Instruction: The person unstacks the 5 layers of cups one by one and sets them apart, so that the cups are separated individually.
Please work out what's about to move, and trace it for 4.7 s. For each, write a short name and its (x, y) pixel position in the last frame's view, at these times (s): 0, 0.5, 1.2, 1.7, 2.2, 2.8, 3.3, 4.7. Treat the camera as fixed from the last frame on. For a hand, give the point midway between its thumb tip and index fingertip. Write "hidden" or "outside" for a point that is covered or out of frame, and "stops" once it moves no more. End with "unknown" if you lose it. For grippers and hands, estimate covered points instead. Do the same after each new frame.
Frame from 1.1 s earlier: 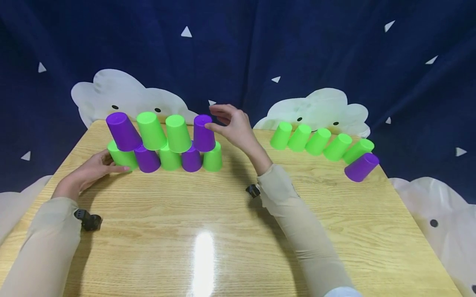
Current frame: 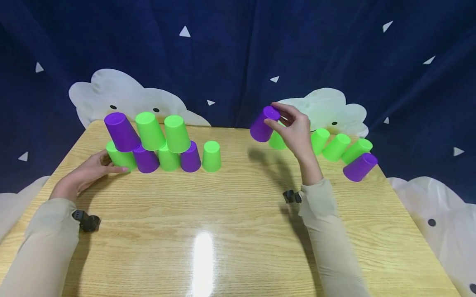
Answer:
purple plastic cup: (264, 125) (325, 147) (337, 162) stops
green plastic cup: (177, 134) (177, 134) (177, 134) (177, 134) (177, 134) (177, 134) (177, 133) (316, 151)
right hand: (270, 113) (333, 135) (345, 150) (343, 142) (263, 125) (180, 119) (175, 122) (323, 142)

